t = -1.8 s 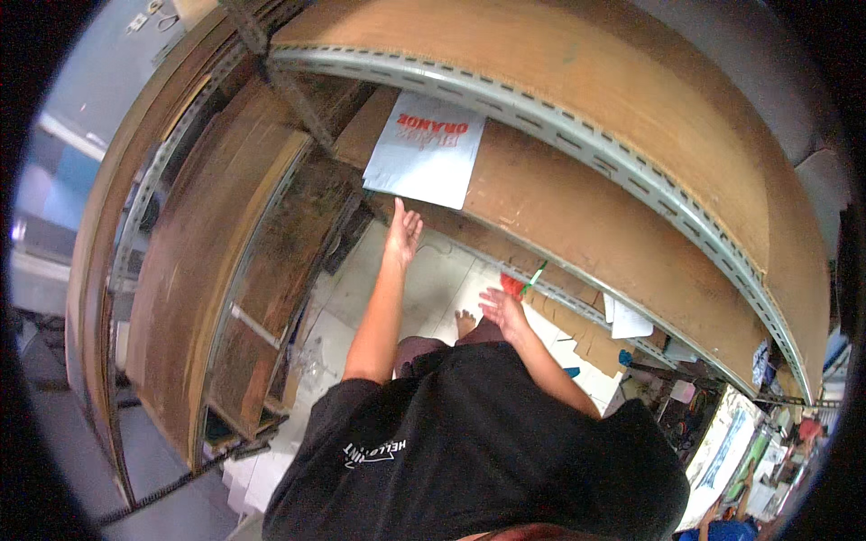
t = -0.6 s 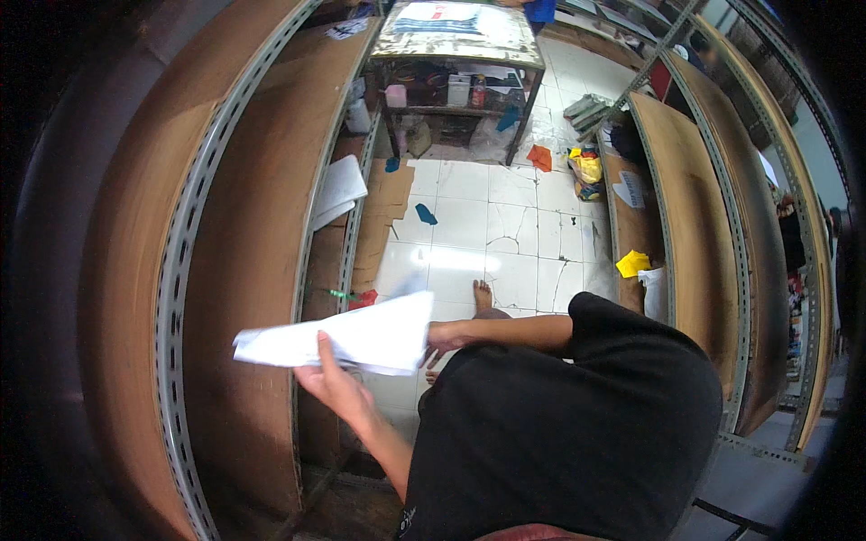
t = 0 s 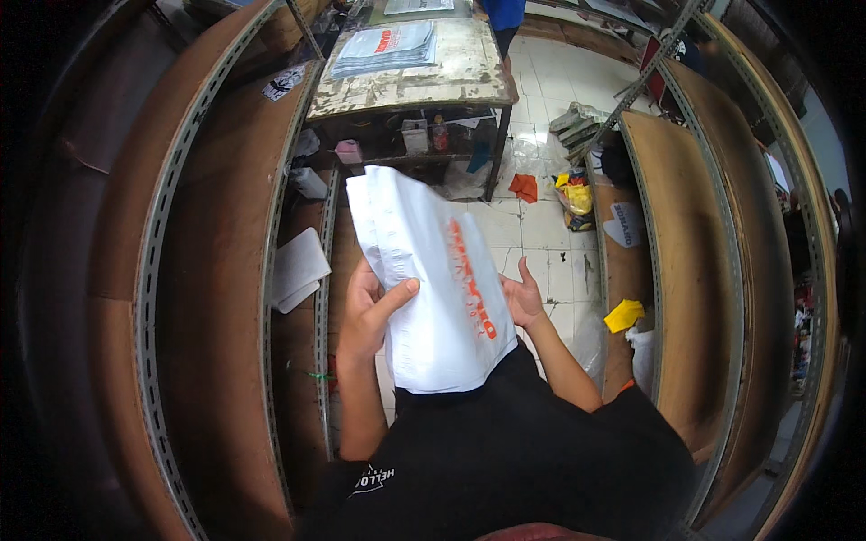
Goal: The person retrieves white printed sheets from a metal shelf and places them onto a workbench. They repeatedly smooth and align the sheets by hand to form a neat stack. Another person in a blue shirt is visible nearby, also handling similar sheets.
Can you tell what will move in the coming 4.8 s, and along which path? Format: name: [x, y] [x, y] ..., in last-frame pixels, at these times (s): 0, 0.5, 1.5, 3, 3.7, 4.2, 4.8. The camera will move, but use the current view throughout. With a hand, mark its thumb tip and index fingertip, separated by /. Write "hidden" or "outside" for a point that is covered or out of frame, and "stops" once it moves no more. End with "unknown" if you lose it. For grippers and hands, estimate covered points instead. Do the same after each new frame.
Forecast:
thin bunch of white sheets with orange print: [436, 287] [453, 166] [438, 104] [478, 35] [440, 99] [417, 59] [389, 45]
left hand: [414, 283]/[401, 244] [400, 156]/[390, 148] [466, 100]/[456, 86] [475, 22]/[477, 21] [397, 93]/[391, 100] [367, 64]/[364, 67] [352, 46]/[348, 53]
right hand: [512, 261]/[475, 271] [512, 174]/[509, 174] [483, 95]/[482, 100] [500, 17]/[495, 13] [479, 88]/[484, 93] [459, 53]/[464, 57] [421, 33]/[433, 39]

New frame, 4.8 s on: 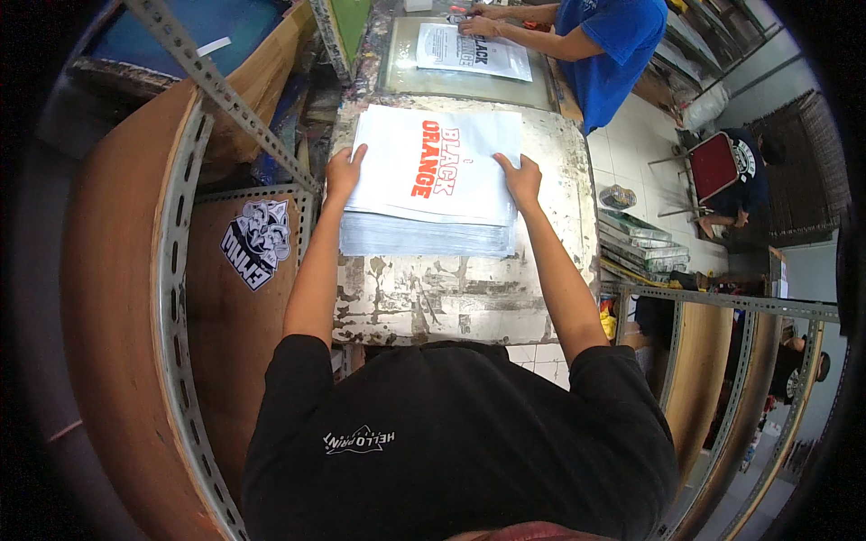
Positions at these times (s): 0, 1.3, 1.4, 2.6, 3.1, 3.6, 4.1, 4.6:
thin bunch of white sheets with orange print: [434, 162] [441, 157] [442, 159] [435, 164] [430, 166] [433, 165] [450, 166] [454, 151]
thick stack of white sheets with orange print: [428, 203] [428, 203] [428, 203] [428, 203] [428, 203] [431, 186] [448, 189] [450, 178]
left hand: [368, 150]/[358, 155] [388, 150]/[384, 128] [386, 157]/[385, 132] [387, 154]/[385, 132] [374, 157]/[341, 147] [370, 170]/[354, 171] [385, 173]/[373, 161] [386, 159]/[376, 152]
right hand: [495, 157]/[507, 165] [396, 173]/[404, 143] [365, 160]/[381, 130] [430, 171]/[454, 145] [496, 179]/[531, 177] [486, 184]/[498, 193] [499, 185]/[506, 185] [500, 172]/[507, 172]

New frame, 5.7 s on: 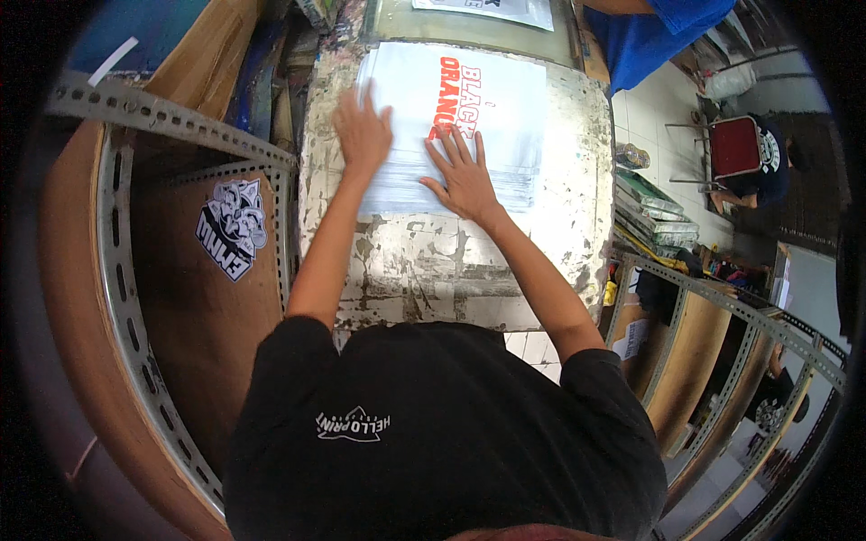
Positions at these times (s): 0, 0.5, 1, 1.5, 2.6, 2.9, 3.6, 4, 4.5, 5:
left hand: [397, 113]/[374, 90] [444, 162]/[444, 127] [441, 173]/[445, 141] [441, 168]/[449, 134] [333, 165]/[328, 144] [335, 169]/[331, 148] [353, 136]/[337, 138] [377, 123]/[348, 127] [376, 120]/[368, 125] [371, 104]/[361, 108]
right hand: [424, 178]/[433, 140] [438, 201]/[455, 165] [437, 229]/[455, 191] [435, 233]/[454, 194] [426, 153]/[431, 105] [423, 168]/[425, 115] [522, 110]/[549, 110] [508, 139]/[542, 142] [507, 135]/[516, 139] [510, 125]/[521, 129]

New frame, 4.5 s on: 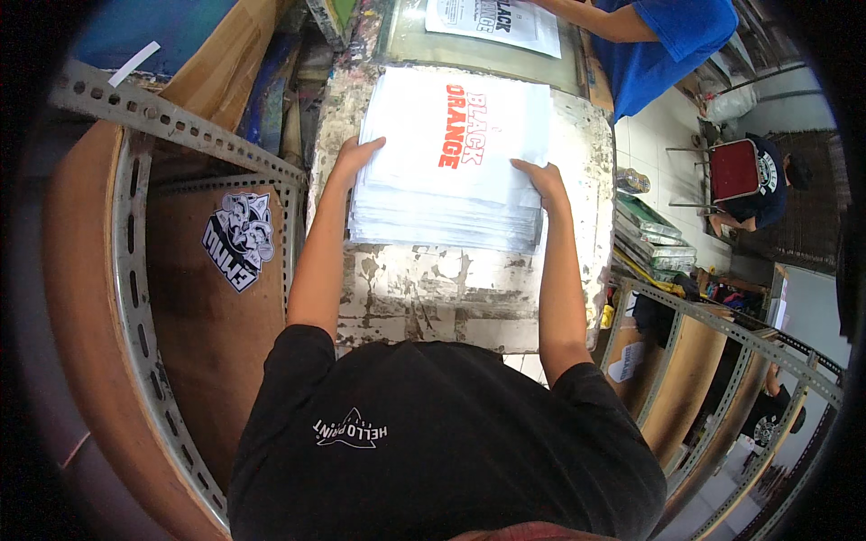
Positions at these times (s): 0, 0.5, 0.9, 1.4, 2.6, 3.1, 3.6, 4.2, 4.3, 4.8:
left hand: [388, 141]/[379, 145] [384, 124]/[374, 127] [334, 226]/[326, 215] outside/[485, 490] unknown
right hand: [514, 162]/[523, 167] [517, 152]/[528, 157] [573, 249]/[591, 238] [583, 277]/[592, 266] [590, 284]/[593, 281] [588, 286]/[589, 281] [594, 272]/[577, 280] [602, 284]/[589, 292] [602, 282]/[590, 290] [602, 292]/[589, 297]

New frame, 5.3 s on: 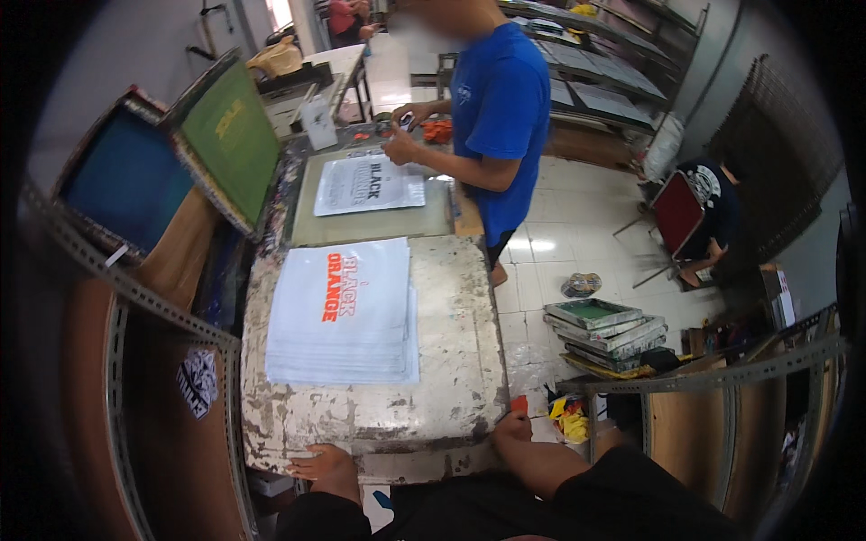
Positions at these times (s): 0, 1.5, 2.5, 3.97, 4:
left hand: [308, 439]/[289, 450] [306, 438]/[287, 444] [315, 417]/[300, 414] [294, 435]/[283, 430] [294, 435]/[283, 430]

